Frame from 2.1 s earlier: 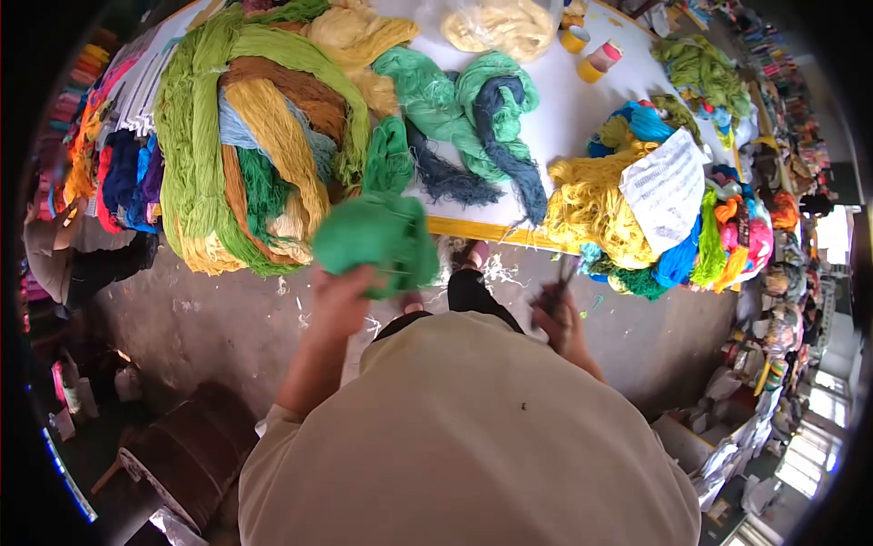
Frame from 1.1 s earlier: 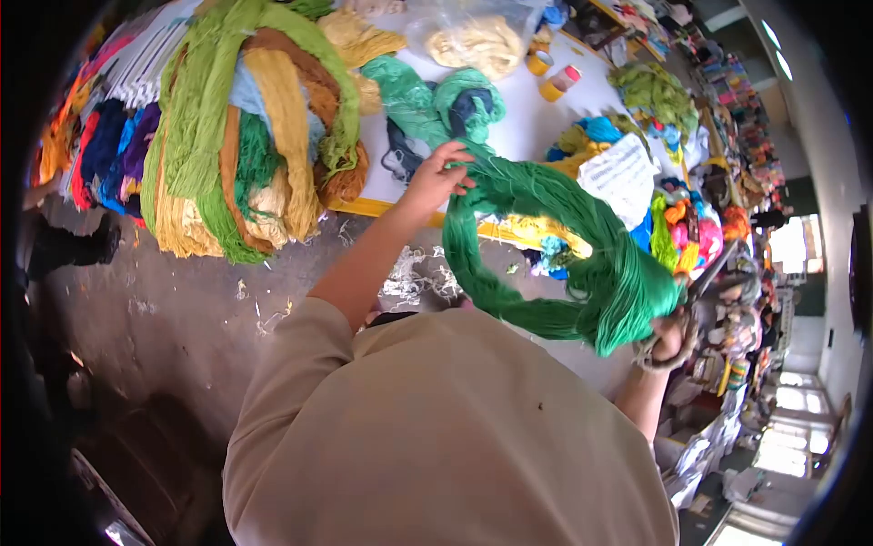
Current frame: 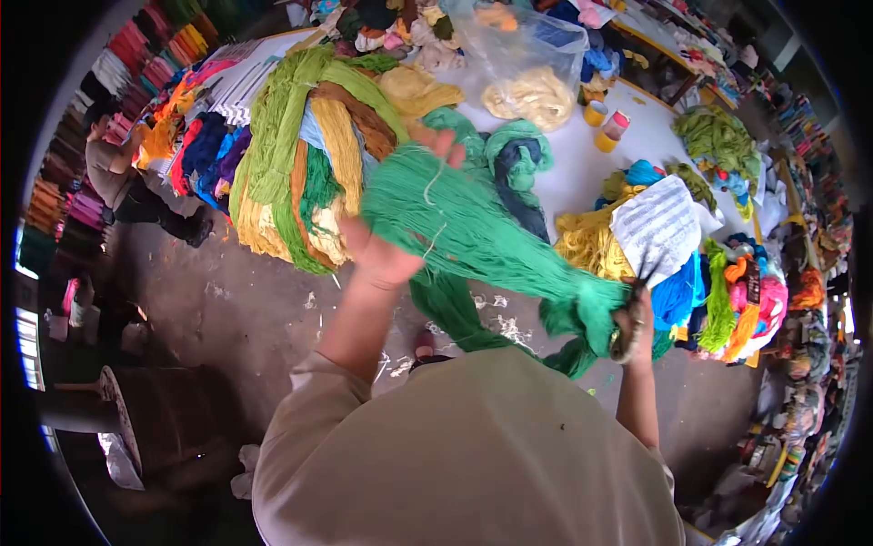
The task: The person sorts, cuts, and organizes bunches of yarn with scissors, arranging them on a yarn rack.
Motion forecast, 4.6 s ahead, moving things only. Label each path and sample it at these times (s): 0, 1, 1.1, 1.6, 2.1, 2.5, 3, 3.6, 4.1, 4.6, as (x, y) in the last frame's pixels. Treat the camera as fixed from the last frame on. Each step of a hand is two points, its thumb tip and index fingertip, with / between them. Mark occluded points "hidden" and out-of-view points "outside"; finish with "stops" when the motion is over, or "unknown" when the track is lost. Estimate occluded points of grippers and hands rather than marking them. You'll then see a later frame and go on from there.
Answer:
emerald green yarn skein: (477, 243) (381, 221) (372, 221) (407, 204) (423, 234) (429, 226) (425, 233) (396, 238) (434, 243) (423, 233)
large scissors with wrapped handles: (636, 298) (591, 320) (607, 336) (479, 293) (495, 284) (494, 296) (487, 298) (568, 288) (538, 256) (559, 257)
left hand: (341, 212)/(431, 138) (270, 187)/(325, 137) (264, 193)/(313, 145) (332, 176)/(409, 146) (354, 187)/(429, 169) (368, 192)/(443, 176) (361, 196)/(436, 181) (339, 202)/(386, 173) (494, 306)/(498, 205) (342, 203)/(428, 163)
right hand: (615, 310)/(625, 283) (597, 326)/(594, 307) (611, 340)/(612, 329) (478, 324)/(460, 300) (487, 320)/(473, 291) (495, 337)/(481, 311) (488, 331)/(473, 313) (552, 308)/(547, 284) (493, 291)/(542, 194) (530, 279)/(540, 227)

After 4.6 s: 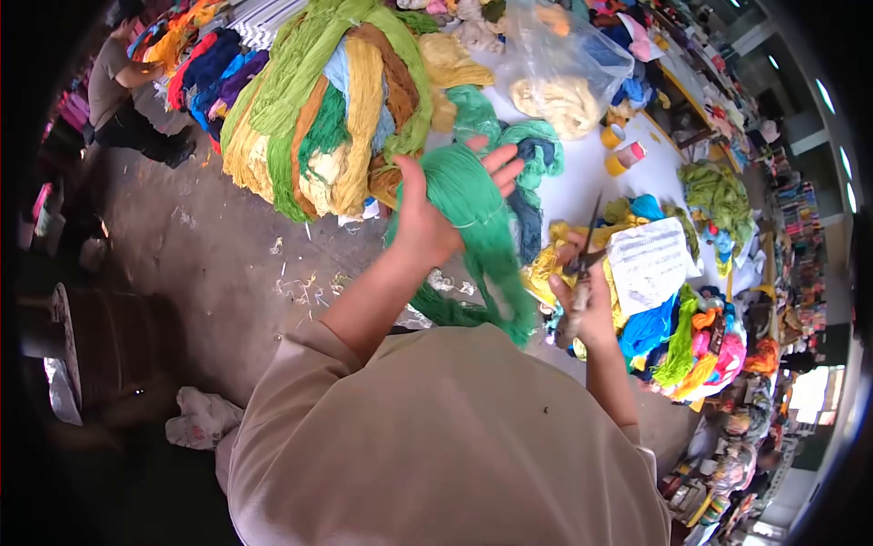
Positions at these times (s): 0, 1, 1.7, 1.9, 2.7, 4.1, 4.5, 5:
emerald green yarn skein: (471, 212) (482, 229) (511, 221) (485, 214) (453, 193) (427, 202) (513, 228) (493, 204)
large scissors with wrapped handles: (582, 270) (548, 275) (585, 274) (598, 278) (504, 290) (640, 275) (578, 286) (604, 285)
left hand: (395, 153)/(490, 140) (433, 163)/(516, 178) (553, 295)/(577, 198) (417, 198)/(464, 126) (392, 138)/(469, 124) (390, 135)/(449, 120) (573, 305)/(593, 222) (365, 125)/(430, 96)
right hand: (549, 283)/(571, 236) (528, 262)/(533, 227) (534, 296)/(590, 220) (552, 304)/(578, 230) (497, 329)/(486, 291) (596, 296)/(598, 262) (528, 314)/(586, 236) (564, 291)/(595, 253)

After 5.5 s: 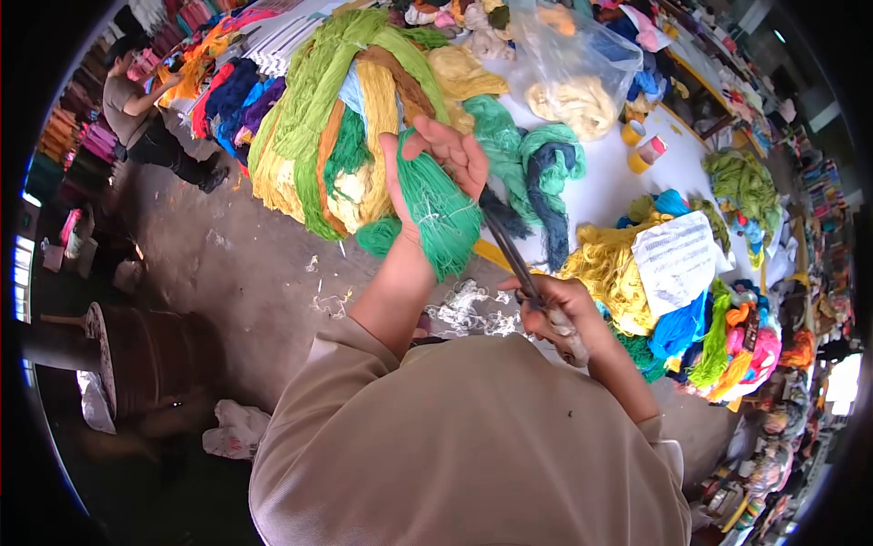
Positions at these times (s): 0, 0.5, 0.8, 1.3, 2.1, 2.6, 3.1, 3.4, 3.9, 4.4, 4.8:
emerald green yarn skein: (439, 212) (440, 229) (485, 231) (463, 207) (428, 216) (489, 212) (490, 211) (517, 196) (460, 174) (434, 161) (367, 163)
large scissors with wrapped handles: (529, 287) (514, 285) (559, 280) (606, 342) (683, 305) (629, 280) (613, 269) (594, 237) (531, 214) (458, 213) (405, 214)
left hand: (378, 138)/(397, 155) (382, 146)/(409, 173) (432, 151)/(477, 180) (413, 143)/(463, 160) (345, 122)/(373, 149) (554, 252)/(583, 193) (390, 163)/(445, 111) (451, 142)/(530, 115) (405, 120)/(433, 99) (370, 119)/(397, 128) (319, 112)/(339, 137)
right hand: (520, 319)/(506, 290) (506, 312)/(489, 289) (520, 290)/(520, 245) (590, 343)/(588, 324) (669, 307)/(674, 282) (590, 287)/(620, 244) (573, 274)/(605, 222) (550, 234)/(583, 182) (508, 219)/(515, 200) (434, 226)/(437, 205) (394, 219)/(385, 224)

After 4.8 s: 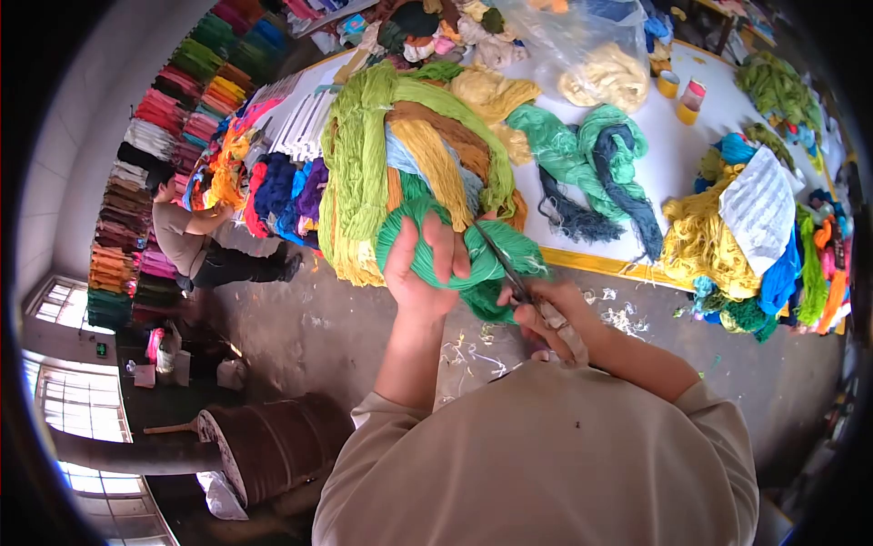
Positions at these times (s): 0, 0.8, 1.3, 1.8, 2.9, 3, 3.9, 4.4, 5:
emerald green yarn skein: (471, 257) (480, 272) (479, 283) (481, 284) (531, 238) (509, 255) (502, 251) (462, 262) (550, 266)
large scissors with wrapped handles: (521, 287) (505, 300) (552, 248) (522, 275) (609, 290) (567, 312) (506, 347) (640, 342) (658, 328)
left hand: (395, 218)/(430, 238) (408, 229)/(435, 255) (403, 248)/(432, 264) (421, 260)/(461, 277) (332, 288)/(355, 225) (321, 278)/(337, 227) (378, 274)/(392, 258) (331, 289)/(349, 301) (579, 376)/(553, 303)
right hand: (515, 299)/(502, 301) (496, 309)/(496, 325) (523, 271)/(522, 244) (499, 306)/(492, 278) (584, 309)/(576, 250) (560, 346)/(538, 286) (490, 351)/(460, 323) (642, 340)/(634, 323) (627, 376)/(622, 285)

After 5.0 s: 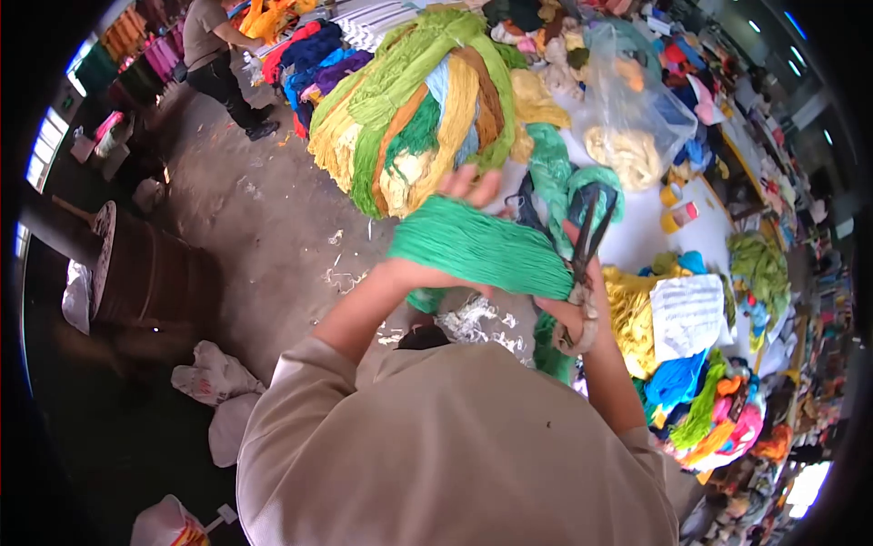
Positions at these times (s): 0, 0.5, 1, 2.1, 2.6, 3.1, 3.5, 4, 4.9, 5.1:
emerald green yarn skein: (484, 250) (439, 139) (447, 82) hidden (436, 92) (477, 90) stops
large scissors with wrapped handles: (580, 273) (585, 109) (548, 49) hidden (443, 28) (553, 167) (598, 319) (606, 327) (608, 336) (606, 336)
mint green yarn skein: (550, 171) (550, 171) (550, 171) (550, 171) (550, 171) (550, 171) (550, 171) (550, 171) (559, 199) (558, 198)
dark slate blue yarn skein: (587, 207) (587, 207) (587, 207) (587, 207) (587, 207) (587, 207) (592, 204) (642, 250) (615, 254) (615, 254)
left hand: (489, 289)/(506, 208) (293, 84)/(330, 73) (406, 42)/(408, 44) (213, 129)/(216, 125) (212, 219)/(213, 221) (463, 182)/(459, 185) (580, 211)/(568, 215) (628, 243)/(628, 233) (548, 209)/(559, 197) (547, 207)/(559, 197)
right hand: (537, 300)/(565, 226) (566, 123)/(571, 95) (538, 47)/(550, 26) unknown

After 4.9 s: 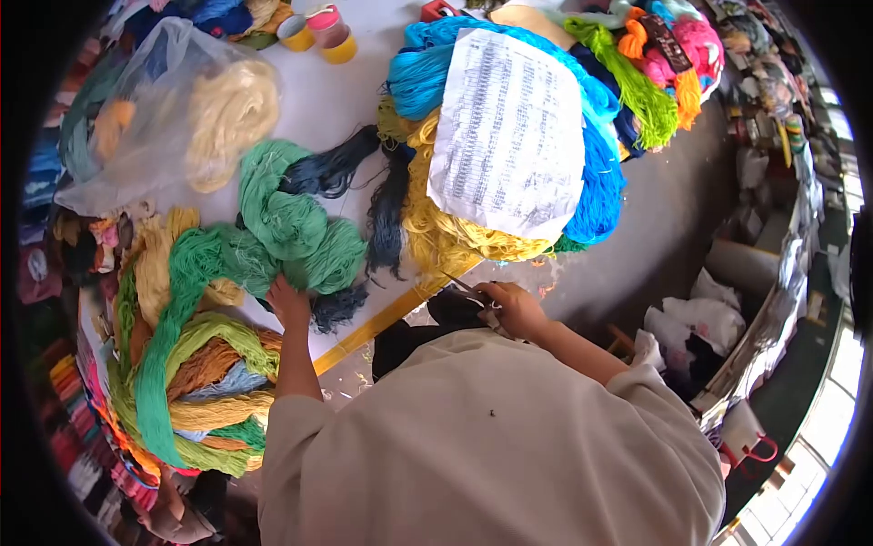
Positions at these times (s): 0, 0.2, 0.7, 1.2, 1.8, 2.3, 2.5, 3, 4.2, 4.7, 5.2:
large scissors with wrapped handles: (483, 299) (482, 299) (482, 296) (457, 305) (236, 513) hidden outside outside outside outside outside
mint green yarn skein: (284, 259) (282, 261) (283, 256) (148, 324) outside outside outside outside outside outside outside
left hand: (298, 292)/(281, 274) (295, 293)/(281, 274) (263, 284)/(249, 267) (93, 399)/(75, 389) unknown
right hand: (485, 314)/(480, 292) (485, 313)/(481, 291) (490, 309)/(478, 287) (465, 321)/(452, 296) (260, 526)/(216, 512) unknown

